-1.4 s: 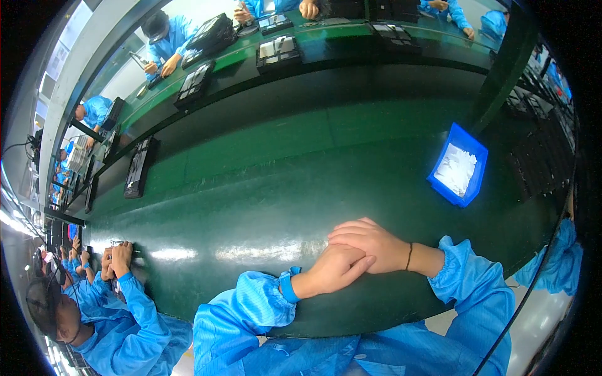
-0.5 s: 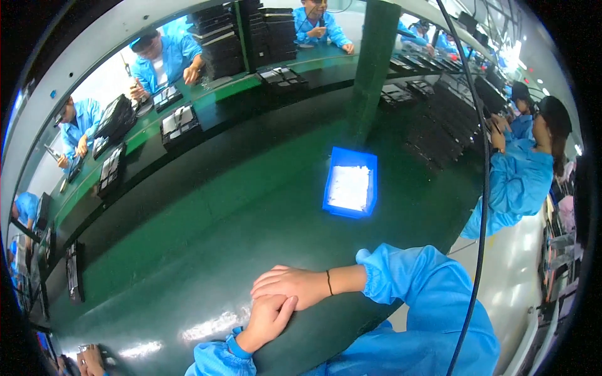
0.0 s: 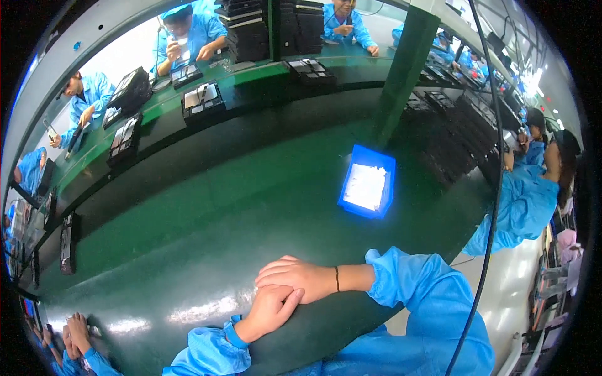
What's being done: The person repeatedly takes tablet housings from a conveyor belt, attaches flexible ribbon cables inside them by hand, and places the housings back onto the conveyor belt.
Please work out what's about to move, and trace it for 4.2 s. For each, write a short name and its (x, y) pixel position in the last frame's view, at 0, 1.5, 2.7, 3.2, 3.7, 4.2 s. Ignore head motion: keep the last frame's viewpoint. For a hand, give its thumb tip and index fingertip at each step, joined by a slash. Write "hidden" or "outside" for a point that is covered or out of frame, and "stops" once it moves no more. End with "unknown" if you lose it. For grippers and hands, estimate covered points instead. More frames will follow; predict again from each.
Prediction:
left hand: (301, 293)/(292, 300) (299, 302)/(290, 308) (294, 303)/(285, 310) stops
right hand: (282, 299)/(260, 285) (276, 306)/(256, 294) (274, 309)/(252, 294) stops

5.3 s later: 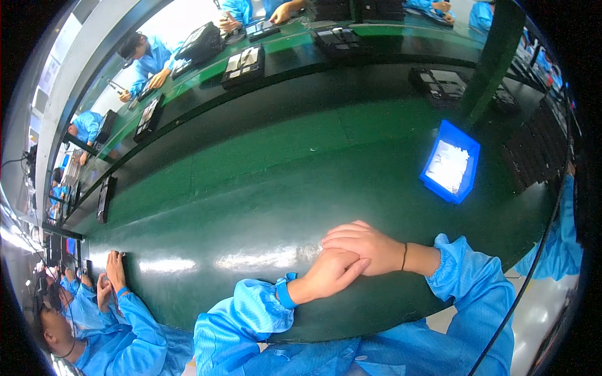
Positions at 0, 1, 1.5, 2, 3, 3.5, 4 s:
left hand: (366, 264)/(355, 268) (360, 270)/(348, 274) (361, 268)/(349, 274) (362, 267)/(351, 273) (364, 267)/(354, 271) (363, 267)/(353, 271) (369, 262)/(370, 261)
right hand: (345, 265)/(327, 247) (337, 272)/(317, 253) (336, 268)/(317, 252) (338, 269)/(319, 252) (342, 270)/(321, 250) (341, 270)/(320, 250) (357, 113)/(347, 104)

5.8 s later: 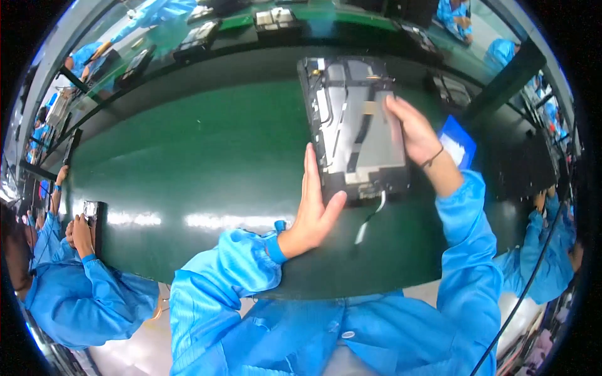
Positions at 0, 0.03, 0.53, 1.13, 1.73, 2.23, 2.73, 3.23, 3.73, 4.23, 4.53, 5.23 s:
black tablet housing with silver panel: (354, 129) (354, 142) (355, 194) stops
wide black ribbon cable: (362, 134) (362, 134) (362, 134) (357, 245) (351, 200) (349, 200) (347, 195) stops
narrow black ribbon cable: (370, 219) (370, 219) (370, 219) (370, 219) (370, 219) (370, 219) (399, 245) (400, 250) (401, 245) (394, 231) (378, 199) (375, 198)
left hand: (344, 196)/(311, 152) (343, 204)/(311, 160) (343, 213)/(342, 193) (332, 244)/(346, 242) (344, 202)/(343, 196) (338, 192)/(341, 165) (356, 255)/(375, 250) (361, 258)/(379, 258) (360, 249)/(372, 246) (365, 232)/(370, 230) (364, 208)/(362, 204) (365, 211)/(360, 202)
right hand: (391, 97)/(381, 93) (391, 112)/(380, 109) (383, 189)/(382, 166) (353, 227)/(356, 222) (422, 175)/(423, 166) (376, 219)/(363, 201) (368, 241)/(361, 240) (373, 241)/(368, 239) (380, 246)/(372, 232) (452, 164)/(454, 159) (427, 199)/(429, 188) (377, 250)/(375, 238)

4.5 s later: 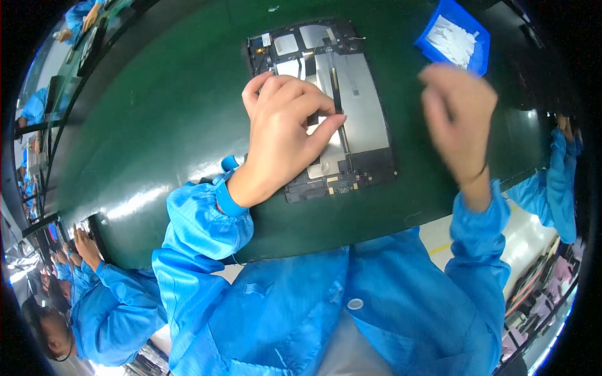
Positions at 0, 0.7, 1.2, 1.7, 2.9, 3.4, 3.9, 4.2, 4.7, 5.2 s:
black tablet housing with silver panel: (322, 107) (322, 107) (322, 107) (322, 107) (439, 143) hidden outside stops
black tablet housing with silver panel: outside outside outside outside outside outside outside outside hidden (487, 159)
narrow black ribbon cable: (339, 108) (342, 106) (379, 116) (379, 119) (446, 143) (446, 143) hidden hidden hidden hidden
left hand: (335, 119)/(329, 114) (337, 123)/(326, 113) (375, 137)/(365, 127) (376, 141)/(372, 135) (420, 186)/(389, 128) (439, 181)/(426, 126) (450, 175)/(457, 151) (447, 176)/(459, 173) (420, 145)/(413, 110) (406, 203)/(388, 151)
right hand: (431, 96)/(431, 80) (366, 175)/(359, 162) (400, 192)/(399, 182) (401, 197)/(402, 187) (471, 167)/(483, 121) unknown

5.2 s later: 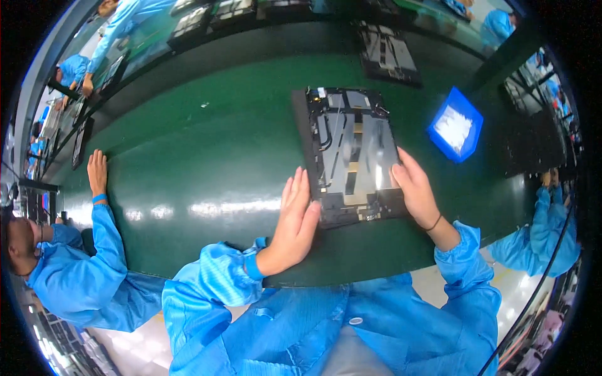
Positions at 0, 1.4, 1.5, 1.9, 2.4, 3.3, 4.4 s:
black tablet housing with silver panel: (354, 155) (353, 174) stops
wide black ribbon cable: (355, 155) (355, 177) (357, 174) (352, 179) (355, 173) (359, 166) (359, 166)
narrow black ribbon cable: (375, 150) (375, 150) (375, 150) (375, 150) (375, 150) (387, 257) (381, 179)
left hand: (314, 206)/(303, 170) (351, 187)/(350, 180) (353, 178)/(351, 172) (347, 177)/(345, 169) (348, 167)/(348, 153) (375, 237)/(386, 238) (385, 172)/(380, 169)
right hand: (394, 162)/(390, 143) (460, 115)/(464, 110) (472, 114)/(478, 104) (372, 242)/(359, 221) (387, 185)/(390, 171) (398, 168)/(399, 168) (397, 212)/(393, 206)

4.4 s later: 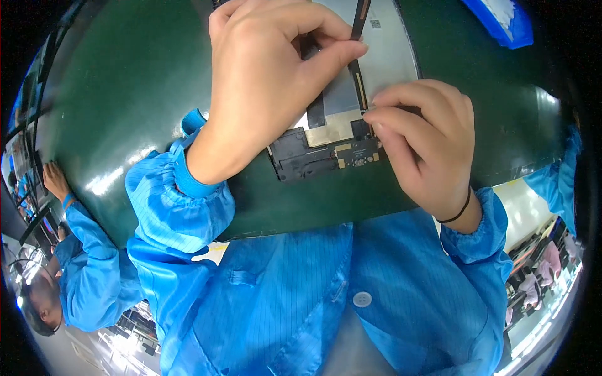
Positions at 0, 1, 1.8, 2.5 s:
black tablet housing with silver panel: (329, 70) (329, 70) (329, 70) (313, 46)
narrow black ribbon cable: (357, 61) (355, 63) (352, 62) (343, 53)
left hand: (357, 51)/(341, 47) (352, 52)/(336, 48) (346, 57)/(333, 45) (289, 112)/(225, 55)
right hand: (389, 124)/(380, 116) (390, 127)/(381, 119) (382, 140)/(369, 123) (394, 95)/(414, 34)

